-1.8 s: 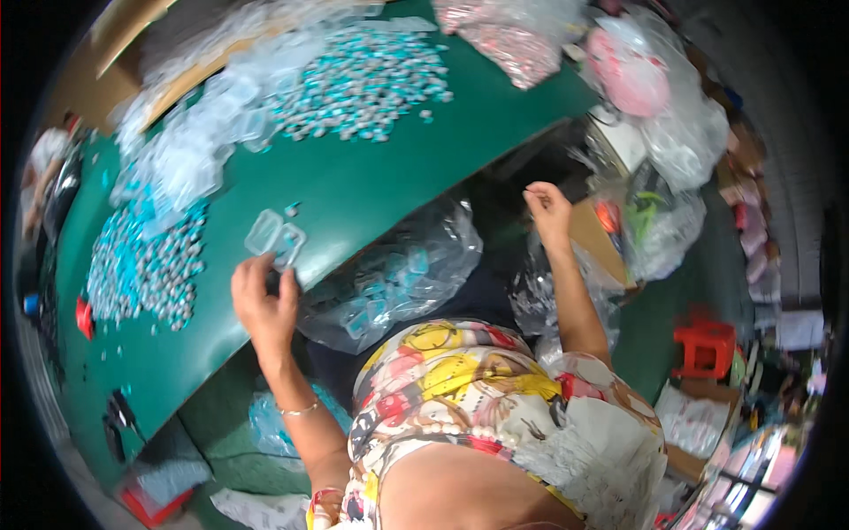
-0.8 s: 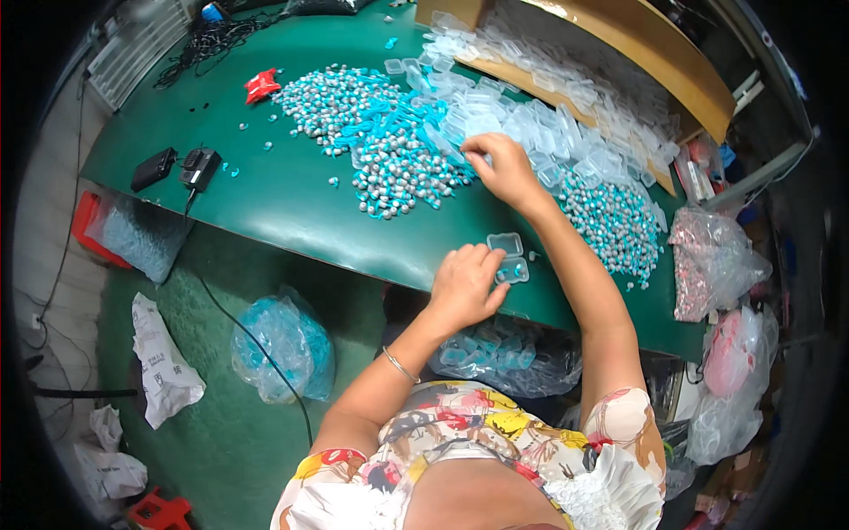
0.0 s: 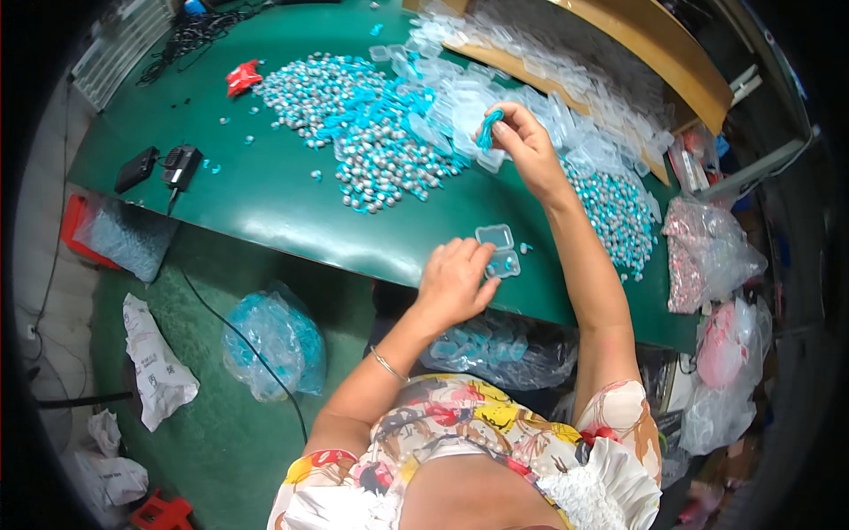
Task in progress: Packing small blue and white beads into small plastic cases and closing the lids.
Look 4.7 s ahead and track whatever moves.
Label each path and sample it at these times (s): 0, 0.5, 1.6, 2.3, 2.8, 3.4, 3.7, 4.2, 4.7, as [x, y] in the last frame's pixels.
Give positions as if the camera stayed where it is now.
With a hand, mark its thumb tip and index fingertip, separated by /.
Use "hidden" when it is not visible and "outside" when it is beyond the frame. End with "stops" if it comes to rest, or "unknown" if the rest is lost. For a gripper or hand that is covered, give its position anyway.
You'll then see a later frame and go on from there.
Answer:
clear hinged plastic case: [497, 252] [497, 251] [497, 251] [501, 259] [504, 264] [507, 283] [518, 334] hidden hidden
coiled blue cord: [488, 129] [508, 245] [499, 261] [499, 265] [504, 266] [507, 284] hidden hidden hidden
left hand: [494, 281]/[492, 249] [491, 281]/[489, 249] [490, 282]/[489, 249] [491, 282]/[493, 231] [493, 273]/[491, 253] [497, 288]/[492, 277] [512, 340]/[502, 330] [489, 284]/[491, 269] [426, 196]/[422, 192]
right hand: [491, 125]/[484, 116] [516, 247]/[511, 235] [525, 253]/[519, 241] [520, 252]/[522, 237] [506, 277]/[512, 256] [520, 246]/[522, 232] [552, 172]/[545, 151] [550, 159]/[548, 145] [516, 195]/[511, 191]

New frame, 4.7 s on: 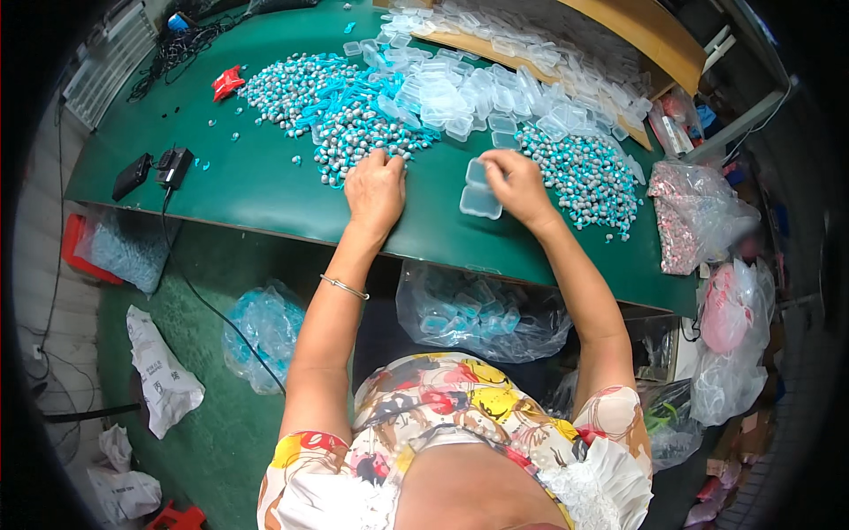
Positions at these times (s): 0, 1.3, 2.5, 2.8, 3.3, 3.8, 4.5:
clear hinged plastic case: [482, 188] [472, 213] [472, 213] [478, 218] stops
coiled blue cord: hidden hidden hidden hidden hidden [427, 156] [447, 173]
left hand: [402, 173]/[398, 168] [425, 204]/[424, 197] [465, 228]/[463, 219] [469, 230]/[466, 209] [474, 243]/[470, 213] [472, 248]/[468, 215] [470, 249]/[467, 215]
right hand: [488, 163]/[483, 160] [541, 168]/[538, 161] [482, 229]/[487, 224] [490, 233]/[490, 228] [436, 136]/[433, 125] [449, 155]/[446, 148] [462, 178]/[458, 170]

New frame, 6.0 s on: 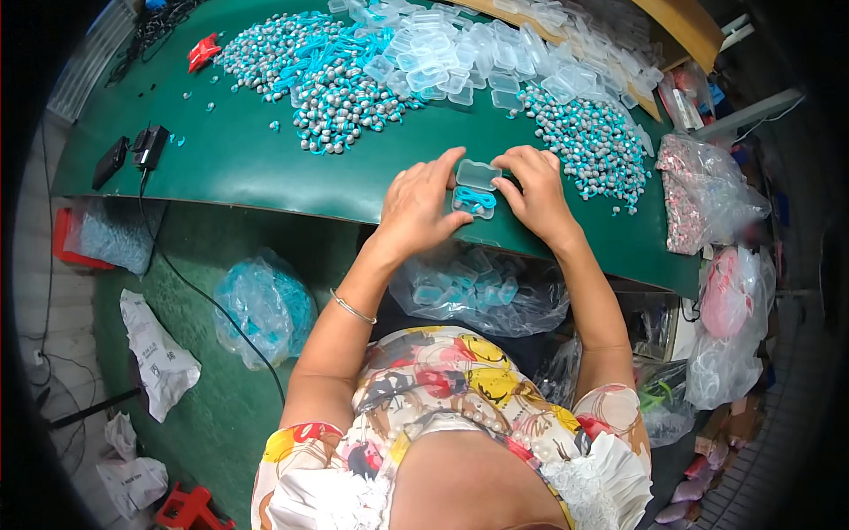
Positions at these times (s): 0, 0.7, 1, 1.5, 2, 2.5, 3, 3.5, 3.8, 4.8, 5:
clear hinged plastic case: [475, 189] [479, 200] [482, 202] [473, 205] [497, 270] hidden hidden hidden hidden hidden hidden
clear hinged plastic case: hidden hidden hidden hidden hidden [527, 127] [512, 173] stops
small blue and white bead: hidden [502, 177] [502, 177] [502, 177] [502, 177] [502, 177] [485, 176] [501, 180] [511, 182] hidden hidden
left hand: [465, 217]/[464, 169] [466, 216]/[469, 179] [469, 214]/[467, 191] [467, 210]/[457, 200] [491, 279]/[487, 268] [498, 194]/[495, 181] [484, 179]/[481, 172] [486, 180]/[484, 172] [505, 184]/[504, 179] [356, 38]/[354, 29] [338, 11]/[338, 4]
right hand: [499, 179]/[498, 166] [507, 224]/[498, 207] [494, 217]/[499, 191] [480, 210]/[483, 201] [469, 104]/[469, 83] [536, 139]/[541, 124] [522, 174]/[536, 165] [521, 129]/[521, 125] [520, 187]/[524, 184] [550, 190]/[545, 177] [548, 196]/[543, 178]

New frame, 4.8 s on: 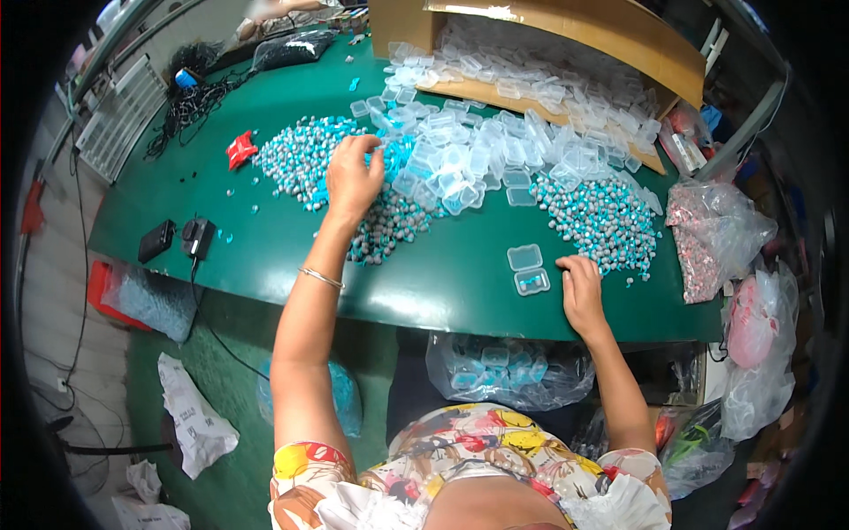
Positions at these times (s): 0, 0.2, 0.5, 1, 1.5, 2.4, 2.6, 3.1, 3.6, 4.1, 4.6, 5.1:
left hand: [378, 151]/[375, 142] [359, 119]/[358, 111] [363, 97]/[359, 88] [513, 110]/[515, 106] [626, 167]/[629, 164] [359, 136]/[352, 130] [385, 138]/[373, 141] [405, 150]/[395, 144] [334, 121]/[338, 115] [357, 132]/[363, 126] [396, 147]/[404, 144] [414, 160]/[422, 155]
right hand: [565, 274]/[560, 263] [564, 280]/[559, 265] [566, 294]/[558, 279] [547, 285]/[543, 272] [531, 268]/[531, 259] [542, 265]/[539, 258] [559, 278]/[555, 264] [565, 280]/[561, 265] [564, 286]/[561, 270] [562, 283]/[558, 267] [557, 279]/[554, 263] [554, 278]/[552, 262]

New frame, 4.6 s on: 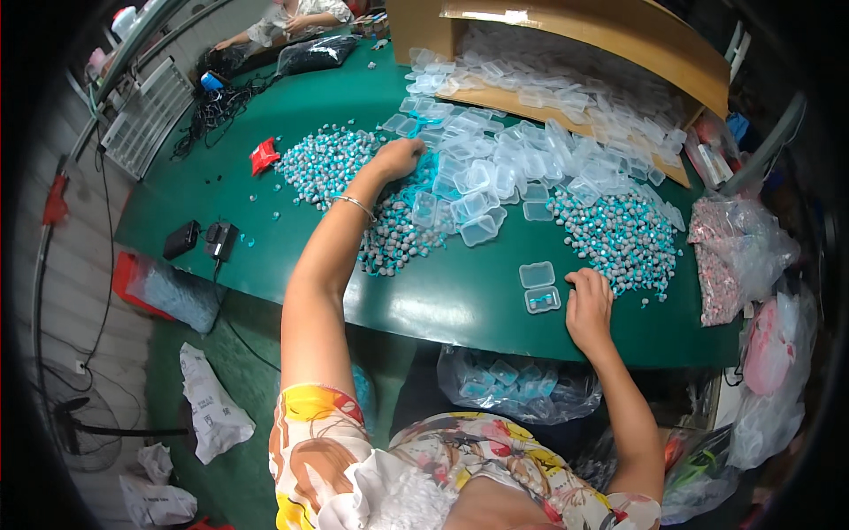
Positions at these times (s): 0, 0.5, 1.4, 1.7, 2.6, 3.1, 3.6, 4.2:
coiled blue cord: hidden hidden hidden [499, 271] [547, 282] [537, 293] [542, 296] [542, 300]
left hand: [416, 155]/[424, 152] [433, 168]/[441, 163] [460, 244]/[468, 238] [474, 284]/[484, 277] [528, 304]/[527, 275] [532, 314]/[528, 287] stops
right hand: [572, 294]/[570, 278] [570, 293]/[568, 277] [572, 290]/[569, 278] [518, 282]/[517, 267] [560, 285]/[559, 275] [548, 295]/[546, 287] [568, 296]/[562, 284] [555, 279]/[551, 264]

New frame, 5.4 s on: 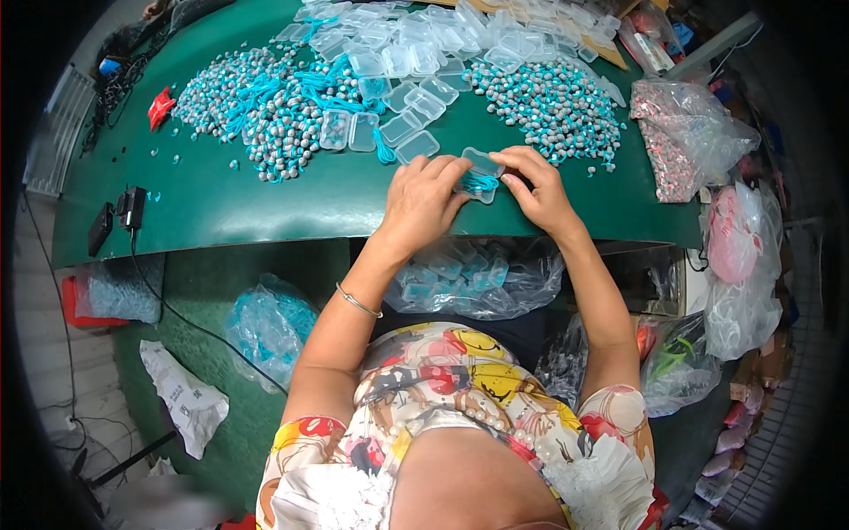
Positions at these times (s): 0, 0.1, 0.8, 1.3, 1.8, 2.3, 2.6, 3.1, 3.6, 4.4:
clear hinged plastic case: [479, 176] [479, 178] [479, 182] [481, 184] [477, 200] [483, 264] hidden hidden hidden hidden
clear hinged plastic case: [409, 138] [409, 138] [409, 138] [409, 138] [409, 138] [408, 135] [429, 150] [457, 178] stops
left hand: [461, 196]/[469, 164] [461, 196]/[467, 163] [464, 196]/[467, 158] [464, 196]/[468, 170] [465, 206]/[464, 189] [473, 273]/[470, 257] [415, 232]/[415, 219] [312, 161]/[306, 157] [341, 182]/[342, 174] [455, 196]/[450, 188]
right hand: [505, 178]/[492, 156] [506, 180]/[492, 159] [514, 197]/[506, 178] [510, 210]/[499, 189] [481, 207]/[478, 191] [415, 151]/[425, 119] [440, 150]/[441, 122] [456, 202]/[455, 179] [494, 111]/[492, 100] [467, 194]/[471, 185]

